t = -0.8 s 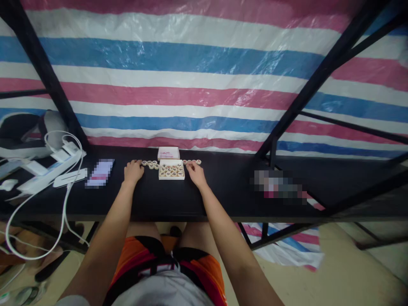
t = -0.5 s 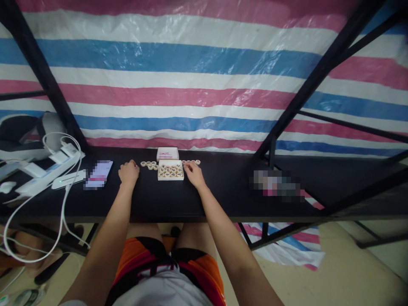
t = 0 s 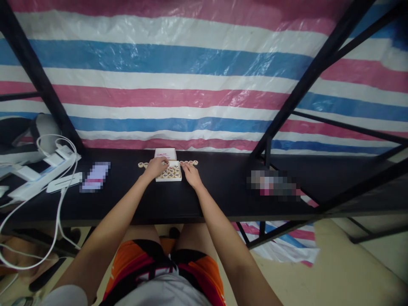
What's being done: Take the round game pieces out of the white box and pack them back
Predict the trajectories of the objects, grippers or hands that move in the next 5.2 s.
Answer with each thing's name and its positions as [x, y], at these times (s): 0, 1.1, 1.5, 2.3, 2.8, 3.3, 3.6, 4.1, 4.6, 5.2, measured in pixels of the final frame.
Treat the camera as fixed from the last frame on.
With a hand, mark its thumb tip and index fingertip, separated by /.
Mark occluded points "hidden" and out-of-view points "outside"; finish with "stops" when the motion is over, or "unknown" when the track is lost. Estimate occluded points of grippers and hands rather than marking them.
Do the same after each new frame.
round cream game piece: [141, 165] [140, 166] [160, 164] hidden hidden hidden hidden hidden hidden hidden
round cream game piece: [191, 162] [191, 162] [191, 162] [191, 162] [191, 162] [191, 162] [191, 162] [189, 162] [178, 162] [172, 164]
left hand: [166, 166]/[167, 165] [141, 168]/[142, 166] [165, 165]/[167, 166] [148, 166]/[150, 164] [145, 168]/[146, 168] [144, 168]/[145, 167] [148, 166]/[149, 165] [154, 166]/[156, 166] stops
right hand: [183, 165]/[178, 166] [183, 170]/[179, 170] [183, 170]/[179, 170] [183, 170]/[180, 170] [183, 170]/[180, 170] [188, 169]/[184, 165] [193, 168]/[192, 159] [191, 164]/[192, 162] [178, 164]/[177, 163] [175, 163]/[173, 167]

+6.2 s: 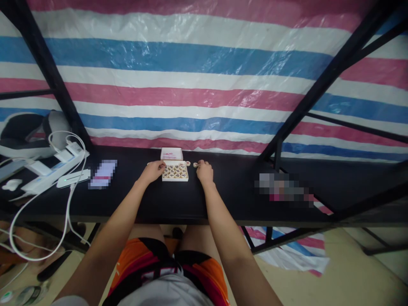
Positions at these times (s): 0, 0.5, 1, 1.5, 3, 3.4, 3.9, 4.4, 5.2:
round cream game piece: [199, 164] [177, 161] hidden hidden hidden hidden hidden hidden hidden
round cream game piece: [195, 164] [194, 164] [193, 164] [191, 164] [176, 161] hidden hidden hidden hidden
round cream game piece: [188, 163] [188, 163] [188, 163] [188, 163] hidden [189, 163] [177, 159] [165, 161] [165, 162]
left hand: [165, 167]/[167, 168] [164, 167]/[166, 167] [165, 167]/[166, 168] [181, 174]/[182, 169] [166, 167]/[167, 169] [161, 165]/[162, 166] [153, 165]/[154, 165] stops
right hand: [200, 167]/[199, 164] [179, 163]/[176, 162] [185, 159]/[183, 159] [192, 167]/[189, 163] [176, 159]/[177, 161] [190, 167]/[185, 161] [179, 161]/[176, 158] [168, 163]/[164, 163] [168, 162]/[165, 163]

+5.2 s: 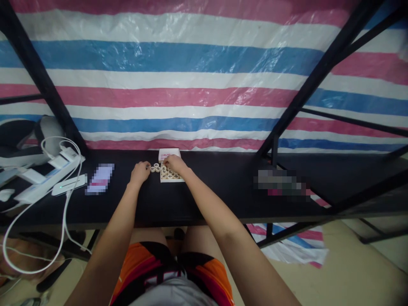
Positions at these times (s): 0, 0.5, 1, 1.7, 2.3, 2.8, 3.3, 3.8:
round cream game piece: [149, 167] [149, 165] [161, 166] [163, 166] hidden hidden hidden hidden
left hand: [149, 168]/[151, 166] [151, 166]/[153, 164] [164, 170]/[166, 169] [165, 169]/[166, 170] [166, 169]/[167, 170] [152, 167]/[153, 166] [145, 166]/[149, 165] [145, 168]/[148, 166]
right hand: [167, 164]/[163, 164] [168, 164]/[165, 165] [167, 164]/[165, 165] [165, 164]/[167, 162] [168, 164]/[166, 165] [189, 161]/[183, 158] [192, 168]/[182, 166] [192, 172]/[181, 164]

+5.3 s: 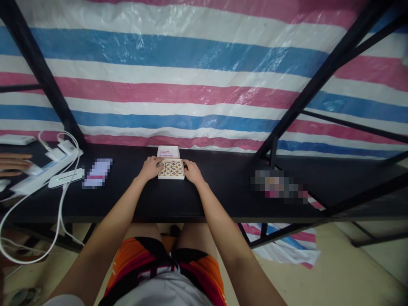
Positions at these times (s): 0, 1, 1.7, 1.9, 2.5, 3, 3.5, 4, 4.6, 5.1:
round cream game piece: hidden hidden [145, 164] [145, 163] [169, 160] hidden hidden hidden hidden hidden
round cream game piece: [156, 166] [156, 166] [156, 166] [156, 166] [156, 166] [156, 166] [155, 166] [153, 163] [167, 162] [186, 160]
left hand: [162, 165]/[164, 159] [159, 161]/[160, 158] [149, 167]/[149, 164] [149, 166]/[148, 164] [171, 161]/[170, 163] [154, 163]/[156, 162] [156, 169]/[156, 165] [155, 167]/[155, 163] [172, 165]/[171, 161] [155, 161]/[156, 158]
right hand: [187, 169]/[181, 161] [186, 168]/[181, 161] [186, 168]/[182, 161] [186, 168]/[182, 161] [186, 168]/[181, 161] [187, 168]/[182, 161] [187, 168]/[183, 161] [187, 168]/[183, 161] [174, 166]/[171, 161] [186, 162]/[185, 160]

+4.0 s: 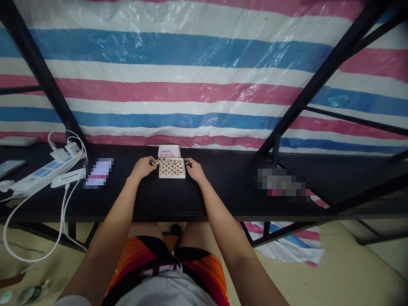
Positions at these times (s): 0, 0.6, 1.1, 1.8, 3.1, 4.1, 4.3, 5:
round cream game piece: [157, 162] [157, 161] [157, 161] [157, 161] [158, 163] [166, 159] [173, 158] hidden
round cream game piece: [154, 162] [168, 162] [187, 159] [182, 160] [175, 161] hidden hidden hidden
left hand: [156, 166]/[156, 163] [173, 164]/[172, 161] [156, 160]/[157, 157] [157, 164]/[158, 160] [158, 166]/[160, 163] [169, 160]/[170, 157] [174, 160]/[176, 158] [173, 157]/[173, 160]
right hand: [189, 167]/[184, 160] [175, 165]/[172, 160] [187, 161]/[186, 159] [185, 164]/[179, 161] [175, 162]/[172, 164] [181, 163]/[176, 164] [182, 161]/[176, 164] [188, 157]/[182, 161]

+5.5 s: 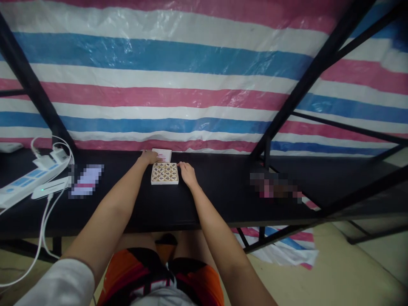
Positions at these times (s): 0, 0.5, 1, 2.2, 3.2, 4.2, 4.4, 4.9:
white box lid: [162, 156] [162, 156] [162, 156] [162, 156] [162, 156] [157, 156] [154, 155] [177, 150]
folded pink and white game sheet: [161, 157] [162, 154] [166, 168] [166, 173] stops
left hand: [161, 159]/[158, 156] [159, 151]/[159, 151] [164, 163]/[164, 156] [161, 171]/[160, 164] [153, 163]/[153, 162] [147, 164]/[148, 162] [146, 162]/[148, 161] [161, 163]/[164, 163]
right hand: [182, 162]/[176, 166] [180, 162]/[176, 166] [177, 162]/[175, 162] [175, 169]/[175, 167] [171, 172]/[171, 168] [173, 169]/[172, 168] [174, 168]/[173, 167] [185, 160]/[184, 158]

